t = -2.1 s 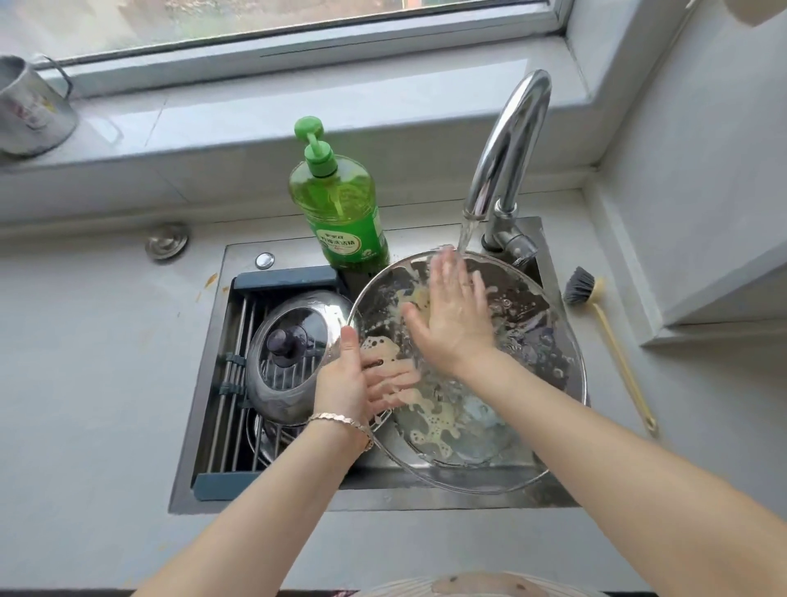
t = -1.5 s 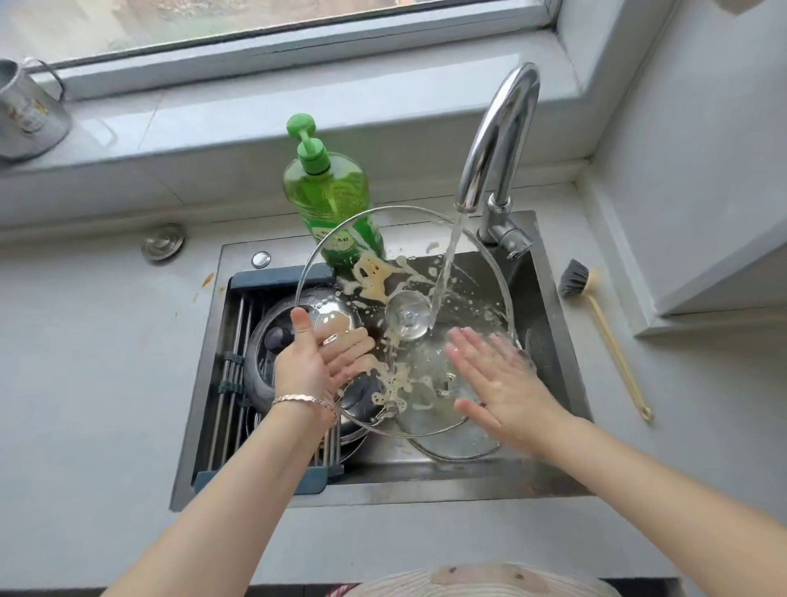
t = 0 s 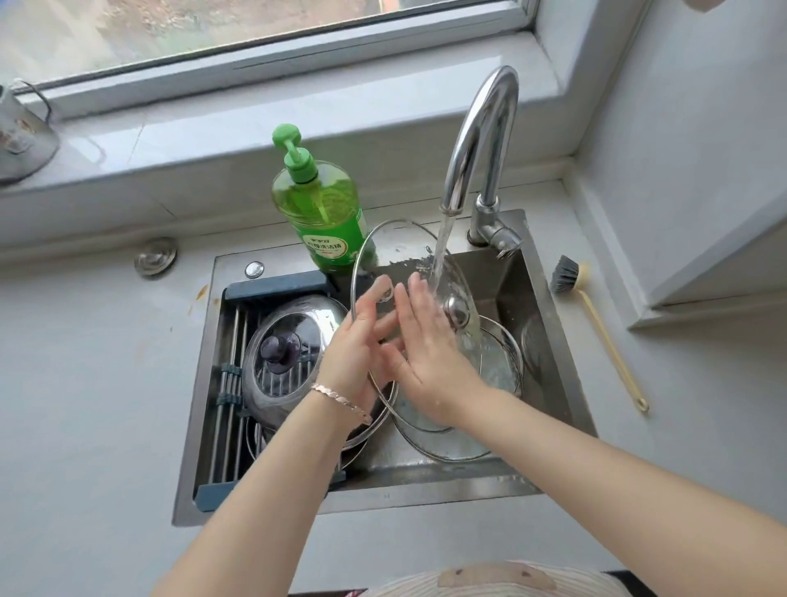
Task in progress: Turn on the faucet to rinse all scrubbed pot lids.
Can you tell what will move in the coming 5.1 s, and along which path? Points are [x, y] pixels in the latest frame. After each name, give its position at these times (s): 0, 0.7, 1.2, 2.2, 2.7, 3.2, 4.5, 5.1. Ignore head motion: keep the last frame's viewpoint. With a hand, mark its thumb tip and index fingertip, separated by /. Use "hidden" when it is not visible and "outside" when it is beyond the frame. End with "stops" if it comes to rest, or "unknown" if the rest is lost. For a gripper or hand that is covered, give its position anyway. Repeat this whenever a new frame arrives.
glass pot lid with round silver knob: [418, 324] [451, 353] [415, 322] [397, 337] [490, 330] [436, 364] [462, 339] [444, 365]
left hand: [371, 289]/[390, 275] [389, 298]/[433, 301] [327, 286]/[370, 276] [314, 302]/[351, 292] [378, 324]/[398, 338] [335, 347]/[359, 365] [333, 321]/[364, 316] [342, 331]/[359, 325]
right hand: [379, 339]/[397, 282] [390, 298]/[389, 247] [479, 296]/[488, 304] [455, 256]/[434, 297] [570, 264]/[560, 276] [514, 304]/[507, 318] [567, 277]/[520, 281] [525, 317]/[505, 326]

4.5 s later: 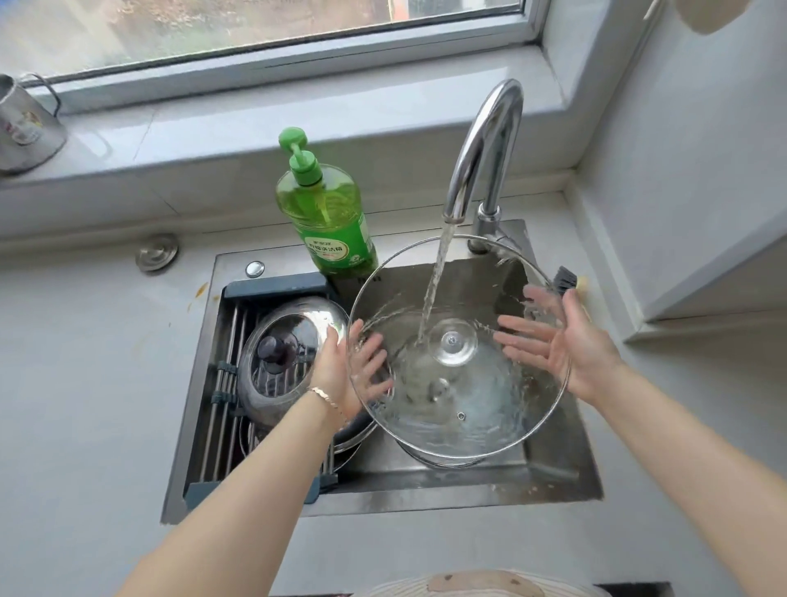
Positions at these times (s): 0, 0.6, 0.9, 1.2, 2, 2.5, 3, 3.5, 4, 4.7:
glass pot lid with round silver knob: [459, 346] [441, 371] [408, 363] [377, 355] [301, 356] [290, 365] [289, 378] stops
large glass pot lid with metal loop knob: [450, 404] [450, 404] [450, 404] [450, 404] [450, 404] [450, 404] [449, 398] [443, 395] [469, 386] [453, 387]
left hand: [331, 323]/[363, 320] [340, 334]/[357, 328] [301, 307]/[341, 303] [370, 362]/[370, 347] [275, 337]/[260, 339] [281, 380]/[266, 366] [376, 358]/[386, 362] [388, 356]/[400, 359] [373, 372]/[391, 372] [340, 346]/[375, 369]
right hand: [565, 288]/[518, 290] [523, 326]/[502, 335] [471, 358]/[460, 376] [448, 370]/[436, 388] [431, 388]/[430, 393] [449, 400]/[445, 407] [485, 401]/[518, 399] [479, 395]/[491, 409] [495, 358]/[508, 366] [533, 349]/[525, 347]

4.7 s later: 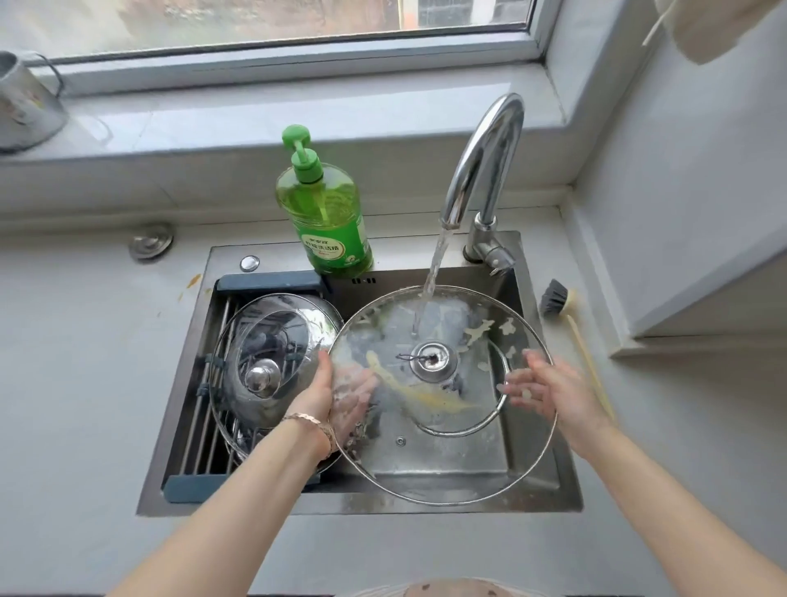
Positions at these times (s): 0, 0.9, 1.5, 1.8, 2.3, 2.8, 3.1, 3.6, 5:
large glass pot lid with metal loop knob: [440, 391] [409, 371] [418, 373] [421, 372] [417, 347] [397, 328] [382, 331] [418, 368] [445, 376]
left hand: [330, 345]/[364, 370] [311, 320]/[343, 350] [346, 317]/[372, 356] [355, 312]/[381, 348] [346, 282]/[374, 321] [292, 301]/[329, 326] [278, 312]/[318, 329] [327, 315]/[346, 350] [339, 345]/[344, 318]
right hand: [521, 358]/[514, 356] [410, 344]/[410, 327] [393, 285]/[414, 253] [399, 271]/[423, 243] [378, 277]/[399, 241] [394, 376]/[427, 326] [437, 332]/[474, 306] [506, 317]/[489, 337] [551, 353]/[521, 356]

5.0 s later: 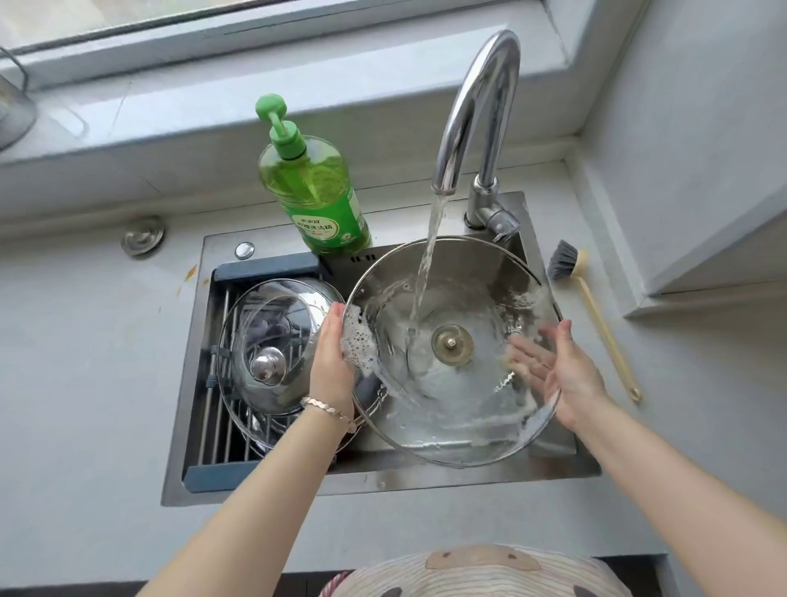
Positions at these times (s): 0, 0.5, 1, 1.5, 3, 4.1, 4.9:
large glass pot lid with metal loop knob: [453, 351] [471, 335] [461, 360] [451, 377] [471, 374] [482, 323] [426, 341]
left hand: [340, 329]/[343, 300] [448, 355]/[414, 307] [493, 382]/[482, 328] [425, 313]/[417, 274] [358, 320]/[388, 349] [364, 308]/[393, 334] [358, 322]/[360, 316]
right hand: [562, 319]/[530, 324] [576, 280]/[553, 293] [566, 314]/[542, 326] [528, 368]/[504, 377] [381, 350]/[390, 284] [570, 245]/[546, 258] [412, 451]/[402, 377]

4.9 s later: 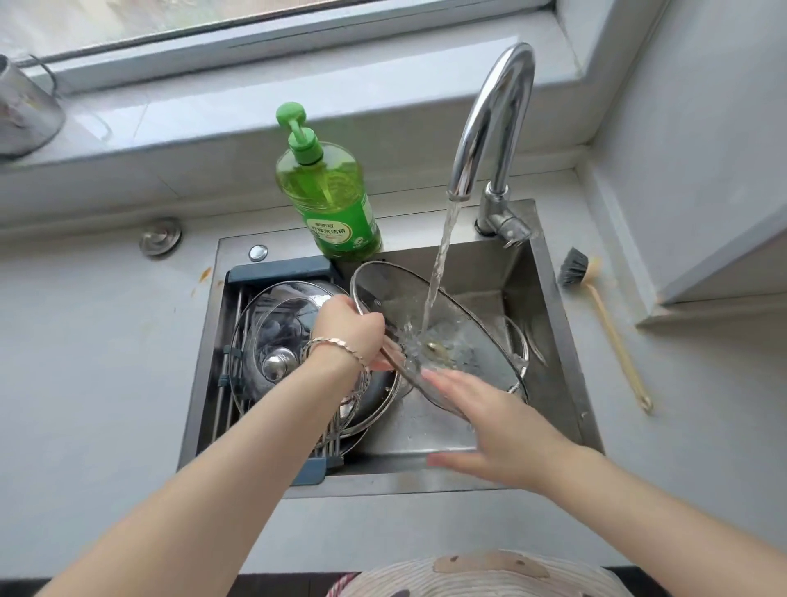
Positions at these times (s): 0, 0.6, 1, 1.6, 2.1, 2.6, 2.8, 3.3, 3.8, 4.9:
large glass pot lid with metal loop knob: [437, 345] [485, 358] [429, 351] [392, 313] [304, 346] [274, 366] [272, 366] [287, 368] stops
left hand: [370, 324]/[373, 319] [383, 342]/[388, 365] [346, 280]/[373, 305] [275, 292]/[303, 318] [230, 336]/[253, 357] [264, 363]/[244, 347] [298, 358]/[265, 332] [407, 409]/[413, 383] [401, 394]/[398, 380] [390, 329]/[409, 325]
right hand: [423, 452]/[413, 379] [558, 334]/[553, 326] [499, 363]/[494, 365] [474, 294]/[489, 304] [336, 317]/[355, 314] [302, 357]/[310, 353] [297, 359]/[304, 352] [498, 388]/[517, 399] [489, 382]/[490, 377] [412, 391]/[399, 330]

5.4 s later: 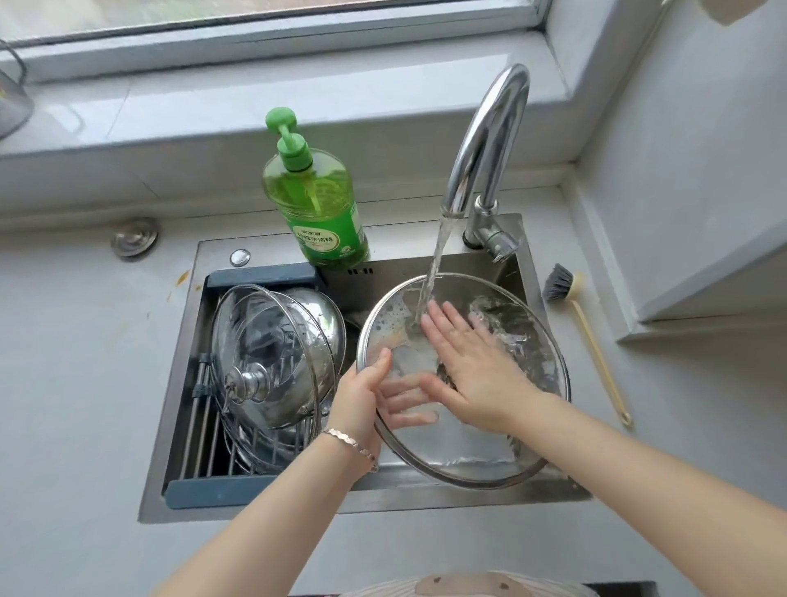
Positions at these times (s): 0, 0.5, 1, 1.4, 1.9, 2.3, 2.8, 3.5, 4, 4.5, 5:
small glass pot lid with black knob: [462, 379] [445, 358] [447, 344] [413, 333] [464, 376] [463, 354] [431, 339] [427, 335] [407, 300] [393, 290] [405, 287]
left hand: [395, 347]/[411, 342] [383, 335]/[390, 333] [381, 316]/[393, 321] [363, 303]/[370, 302] [408, 338]/[384, 353] [473, 331]/[471, 352] [381, 272]/[411, 317] [385, 276]/[414, 313] [320, 265]/[368, 291] [298, 274]/[346, 291] [311, 285]/[359, 293]
right hand: [417, 371]/[419, 310] [457, 323]/[476, 285] [383, 377]/[362, 341] [471, 433]/[463, 407] [482, 370]/[489, 363] [454, 334]/[445, 323] [386, 309]/[393, 249] [379, 280]/[409, 228] [439, 311]/[453, 267] [389, 346]/[415, 279] [407, 377]/[387, 334]

